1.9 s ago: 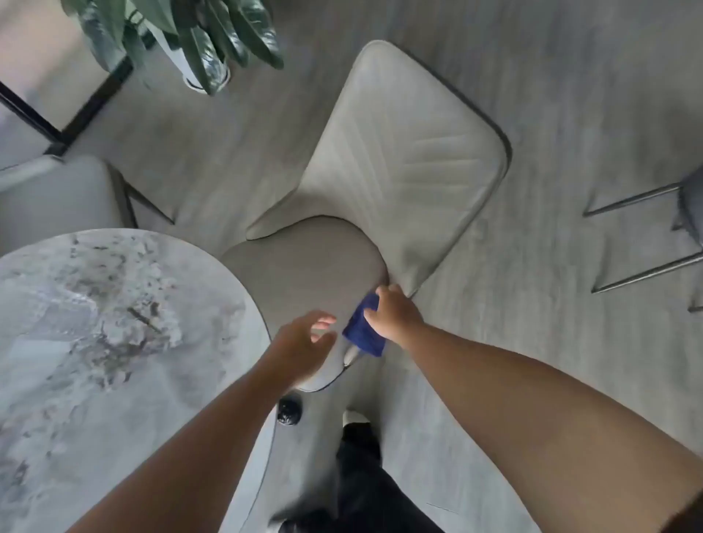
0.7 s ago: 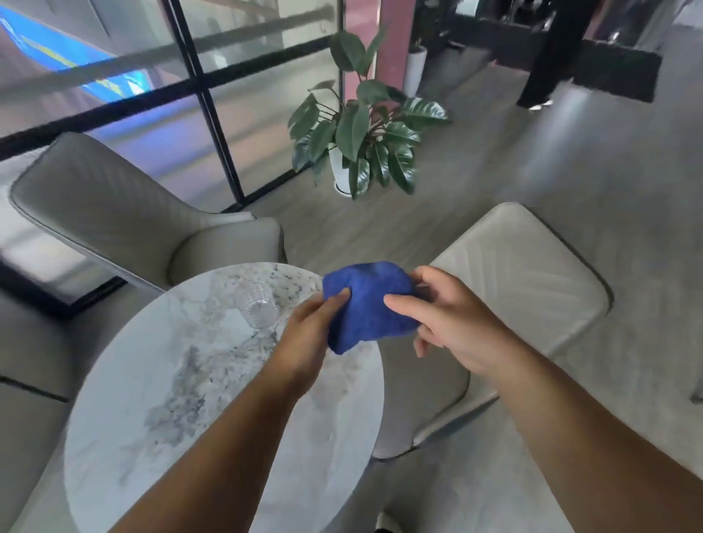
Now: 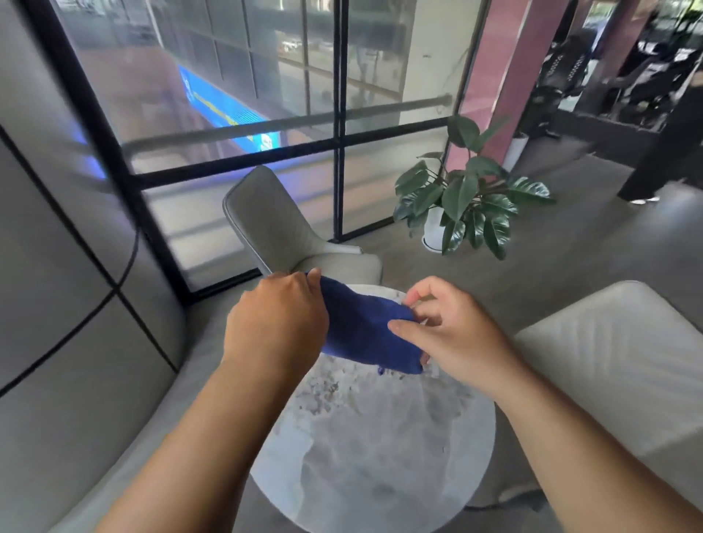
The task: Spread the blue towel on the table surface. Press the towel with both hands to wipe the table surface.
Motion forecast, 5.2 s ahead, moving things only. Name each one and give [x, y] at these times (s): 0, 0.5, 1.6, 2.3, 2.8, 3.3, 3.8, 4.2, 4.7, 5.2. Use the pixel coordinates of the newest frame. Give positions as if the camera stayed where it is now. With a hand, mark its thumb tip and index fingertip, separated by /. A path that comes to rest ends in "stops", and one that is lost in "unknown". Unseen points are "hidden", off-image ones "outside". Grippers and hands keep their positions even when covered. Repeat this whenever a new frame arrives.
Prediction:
blue towel: [366, 327] [357, 344] [376, 381] [378, 435] [410, 399] [395, 451] [320, 392] [352, 372] [415, 377] [369, 368]
left hand: [296, 286]/[308, 261] [370, 252]/[379, 284] [336, 404]/[340, 388] [372, 447]/[354, 419] [409, 403]/[390, 375] [389, 471]/[374, 429] [315, 394]/[299, 370] [348, 372]/[334, 347] [418, 381]/[398, 357] [365, 371]/[349, 347]
right hand: [396, 326]/[407, 310] [349, 284]/[349, 269] [423, 407]/[430, 402] [379, 446]/[387, 412] [417, 403]/[427, 379] [396, 455]/[412, 430] [325, 402]/[334, 371] [356, 377]/[368, 354] [421, 381]/[436, 360] [371, 373]/[388, 352]

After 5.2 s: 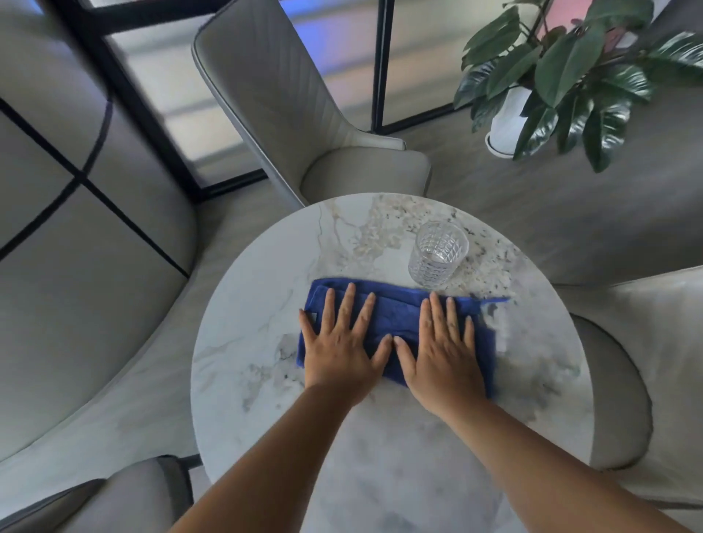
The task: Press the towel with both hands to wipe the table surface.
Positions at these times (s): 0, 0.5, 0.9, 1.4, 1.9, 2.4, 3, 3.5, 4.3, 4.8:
blue towel: [395, 330] [289, 355] [391, 356] [505, 402] [377, 443] [369, 485] [476, 418] [364, 342] [320, 317] [322, 323]
left hand: [389, 335]/[368, 294] [282, 365]/[252, 323] [396, 368]/[357, 324] [524, 435]/[484, 364] [371, 462]/[345, 396] [369, 518]/[335, 438] [479, 445]/[443, 384] [361, 350]/[336, 302] [321, 316]/[293, 280] [341, 315]/[297, 281]
right hand: [399, 339]/[429, 306] [294, 364]/[323, 314] [402, 363]/[430, 318] [527, 420]/[561, 385] [382, 466]/[425, 414] [379, 523]/[416, 452] [490, 431]/[527, 393] [371, 356]/[406, 315] [330, 322]/[351, 281] [409, 290]/[440, 291]

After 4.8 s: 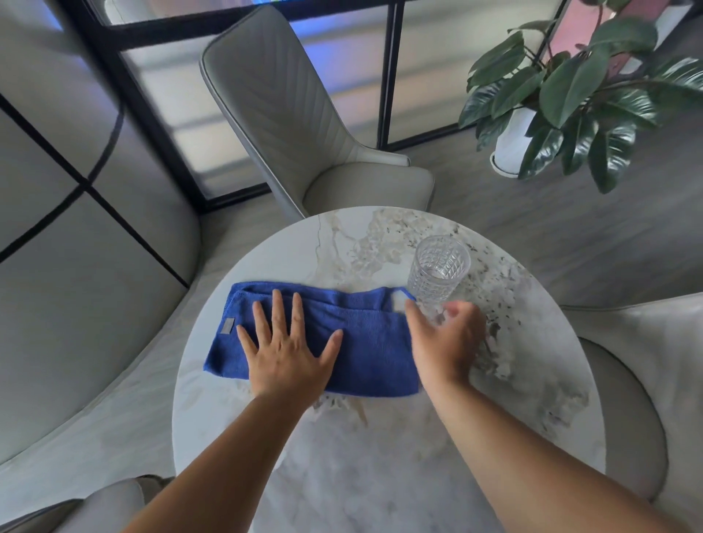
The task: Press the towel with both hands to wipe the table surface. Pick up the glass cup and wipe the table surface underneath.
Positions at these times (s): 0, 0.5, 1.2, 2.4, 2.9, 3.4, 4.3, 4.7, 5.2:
blue towel: [316, 339] [345, 267] [514, 388] [374, 249] [483, 361] [424, 427] [302, 475] [448, 442] [436, 369]
clear textured glass cup: [438, 269] [466, 254] [510, 243] [480, 255] [498, 243] [459, 265] [430, 281] [441, 274] [480, 267]
left hand: [337, 331]/[292, 294] [363, 254]/[322, 229] [558, 387]/[550, 329] [403, 238]/[373, 208] [516, 376]/[521, 316] [436, 500]/[434, 424] [265, 460]/[333, 454] [476, 504]/[456, 412] [455, 370]/[438, 310]
right hand: [409, 306]/[442, 309] [432, 259]/[476, 244] [477, 246]/[521, 231] [448, 261]/[489, 247] [465, 246]/[509, 233] [424, 271]/[471, 253] [396, 288]/[444, 266] [407, 280]/[452, 259] [444, 272]/[490, 257]

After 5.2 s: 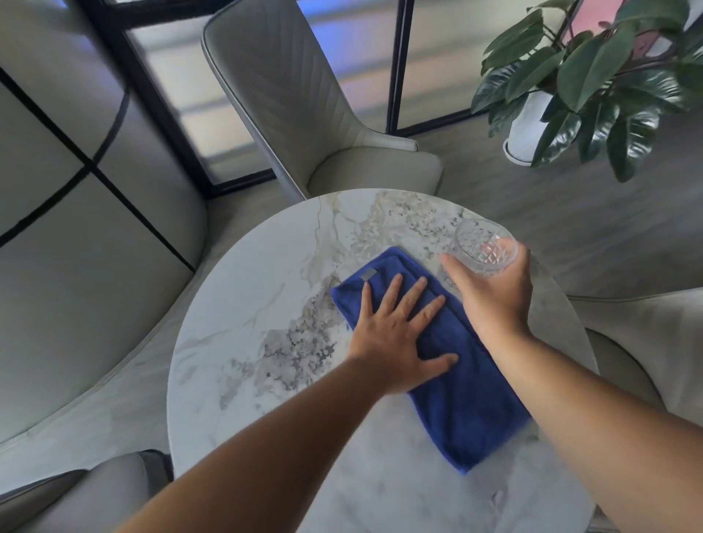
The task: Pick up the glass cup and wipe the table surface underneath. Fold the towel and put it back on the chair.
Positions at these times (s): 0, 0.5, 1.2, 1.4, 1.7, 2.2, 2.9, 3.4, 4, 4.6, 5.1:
blue towel: [434, 354] [331, 276] [307, 280] [306, 281] [313, 284] [345, 302] hidden hidden hidden hidden outside
clear textured glass cup: [482, 249] [508, 256] [499, 260] [497, 263] [492, 269] stops
left hand: [454, 356]/[439, 295] [348, 266]/[320, 232] [325, 272]/[294, 241] [323, 271]/[299, 244] [331, 273]/[330, 251] [256, 200]/[324, 187] unknown
right hand: [444, 255]/[494, 240] [472, 257]/[519, 247] [460, 266]/[514, 250] [469, 279]/[518, 268] [460, 326]/[472, 313] [395, 244]/[346, 273] unknown

